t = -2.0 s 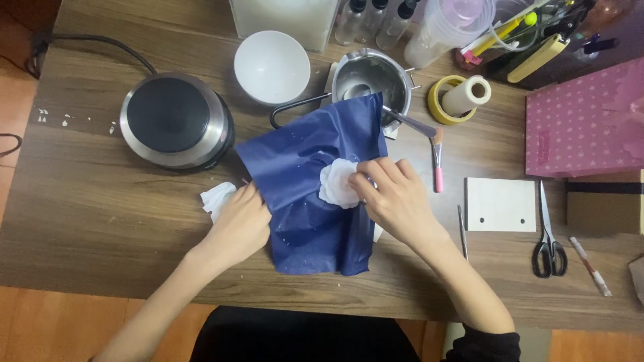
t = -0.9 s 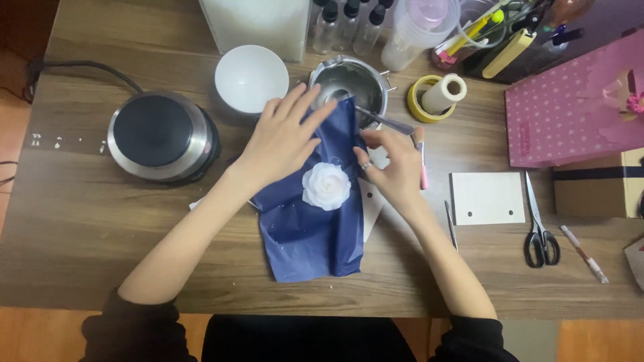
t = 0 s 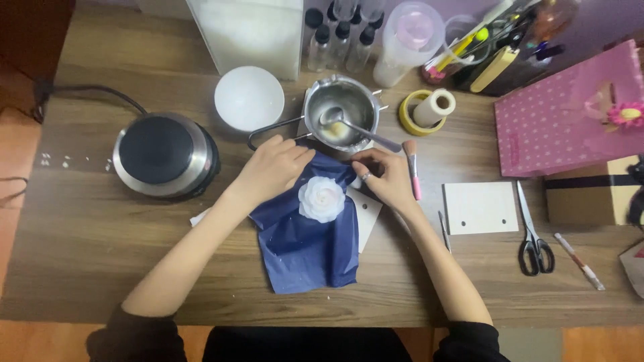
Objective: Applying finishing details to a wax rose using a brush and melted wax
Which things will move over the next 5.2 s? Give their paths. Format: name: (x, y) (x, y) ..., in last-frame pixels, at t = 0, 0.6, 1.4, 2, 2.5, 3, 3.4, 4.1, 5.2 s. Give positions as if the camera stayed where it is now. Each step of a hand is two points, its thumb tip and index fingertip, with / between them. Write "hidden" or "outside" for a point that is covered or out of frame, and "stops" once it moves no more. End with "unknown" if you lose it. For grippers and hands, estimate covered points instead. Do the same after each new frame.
steel melting pot with black handle: (340, 113) (343, 115) (347, 110) (308, 118) (300, 110) (262, 88) (239, 90) (280, 105) (171, 131)
metal spoon: (362, 131) (368, 132) (401, 123) (345, 141) (383, 169) (433, 124) (348, 135) (347, 144) (340, 149)
left hand: (304, 162)/(308, 159) (324, 122)/(307, 101) (307, 109)/(309, 88) (258, 101)/(262, 99) (257, 99)/(246, 82) (210, 86)/(205, 91) (182, 83)/(187, 95) (225, 87)/(229, 90) (165, 192)/(141, 177)
right hand: (354, 163)/(352, 159) (371, 151)/(372, 131) (413, 141)/(408, 131) (384, 187)/(368, 171) (437, 212)/(413, 194) (476, 111)/(485, 102) (377, 124)/(368, 130) (362, 150)/(354, 138) (189, 214)/(191, 200)

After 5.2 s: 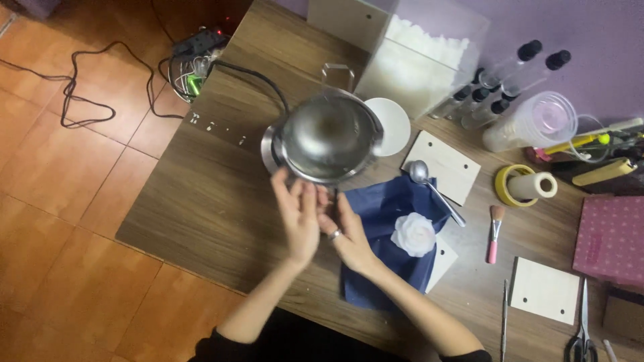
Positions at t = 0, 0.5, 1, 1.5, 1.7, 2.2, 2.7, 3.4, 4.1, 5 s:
steel melting pot with black handle: (328, 137) (303, 145) (318, 146) (323, 135) (321, 134) (318, 138) (318, 143) (317, 146) (314, 149) (313, 150)
left hand: (307, 186)/(290, 166) (263, 190)/(266, 185) (330, 173)/(325, 126) (338, 164)/(338, 128) (332, 160)/(333, 123) (324, 164)/(330, 129) (315, 169)/(326, 136) (317, 170)/(327, 138) (309, 182)/(319, 150) (303, 184)/(317, 152)
right hand: (319, 211)/(319, 199) (304, 212)/(314, 217) (302, 210)/(297, 216) (301, 203)/(291, 207) (299, 200)/(288, 206) (294, 201)/(286, 208) (286, 205)/(283, 210) (285, 206)/(278, 219) (281, 210)/(279, 219) (277, 208)/(278, 217)

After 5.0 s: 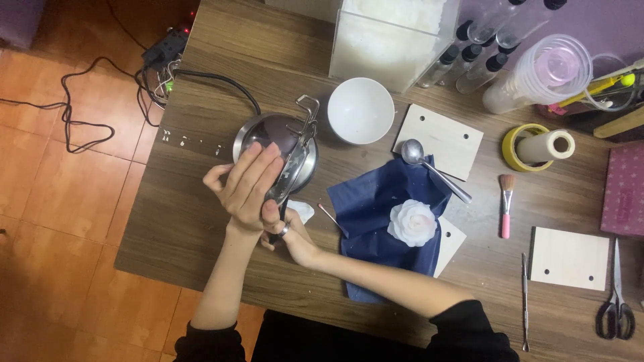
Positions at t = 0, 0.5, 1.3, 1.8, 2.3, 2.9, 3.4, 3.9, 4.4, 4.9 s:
left hand: (271, 201)/(283, 161) (272, 203)/(283, 162) (272, 205)/(282, 161) (275, 183)/(280, 153) (269, 175)/(277, 144) (264, 158)/(265, 123) (266, 160)/(266, 125) (265, 161)/(266, 126) (264, 163)/(263, 127) (267, 169)/(271, 135)
right hand: (260, 221)/(264, 229) (262, 221)/(267, 229) (260, 222)/(266, 229) (259, 226)/(262, 219) (341, 179)/(312, 140) (331, 183)/(300, 144) (317, 196)/(296, 149) (304, 197)/(285, 156) (306, 154)/(302, 155) (315, 180)/(298, 160)

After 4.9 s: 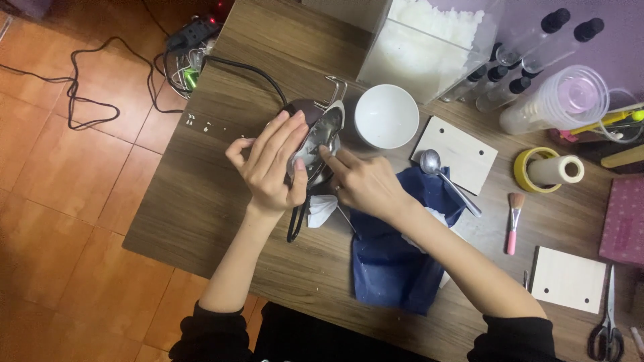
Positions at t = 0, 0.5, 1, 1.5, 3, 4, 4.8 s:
left hand: (301, 158)/(309, 126) (312, 167)/(323, 140) (306, 164)/(313, 134) (302, 161)/(308, 129) (301, 158)/(308, 127) stops
right hand: (338, 176)/(323, 154) (325, 200)/(328, 190) (335, 177)/(315, 149) (318, 156)/(323, 152) (336, 183)/(319, 168) (318, 159)/(323, 154) (336, 179)/(321, 168)

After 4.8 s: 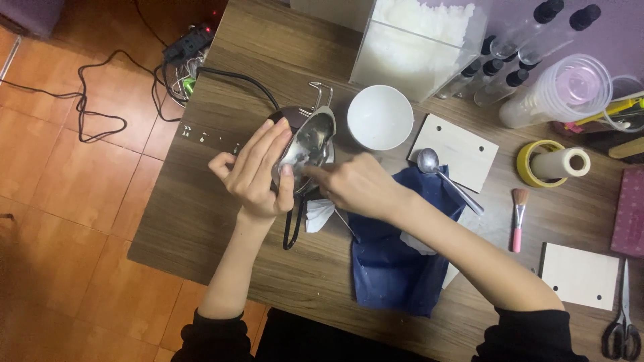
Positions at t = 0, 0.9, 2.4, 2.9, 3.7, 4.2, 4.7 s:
left hand: (289, 163)/(293, 131) (280, 166)/(288, 134) (280, 165)/(288, 132) (278, 159)/(286, 125) (272, 159)/(279, 127) (282, 162)/(292, 132) (281, 159)/(293, 127)
right hand: (327, 185)/(312, 175) (327, 184)/(303, 159) (310, 155)/(315, 154) (306, 152)/(294, 140) (332, 171)/(315, 170) (328, 170)/(309, 164) (328, 160)/(324, 157)

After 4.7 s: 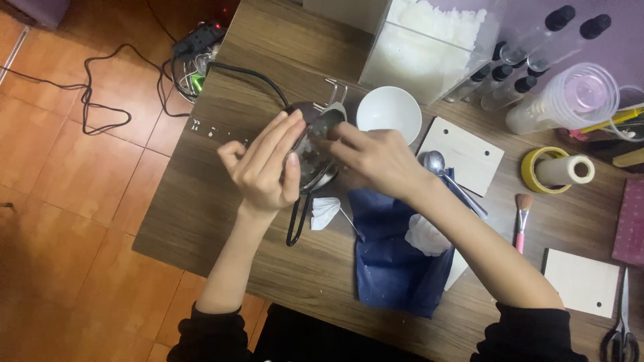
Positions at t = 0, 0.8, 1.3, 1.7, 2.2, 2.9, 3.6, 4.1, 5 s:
steel melting pot with black handle: (312, 145) (309, 145) (316, 145) (324, 144) (326, 144) (315, 140) (310, 134) (312, 138) (309, 146)
left hand: (295, 152)/(307, 122) (290, 150)/(301, 124) (298, 148)/(309, 128) (323, 153)/(337, 127) (324, 151)/(337, 125) (290, 136)/(305, 113) (275, 112)/(295, 95) (279, 126)/(295, 105) (283, 137)/(301, 119)
right hand: (339, 155)/(335, 153) (349, 166)/(328, 155) (351, 174)/(330, 158) (342, 191)/(327, 158) (340, 202)/(323, 162) (340, 159)/(325, 150) (323, 158)/(325, 156) (338, 157)/(329, 156) (347, 180)/(330, 166)

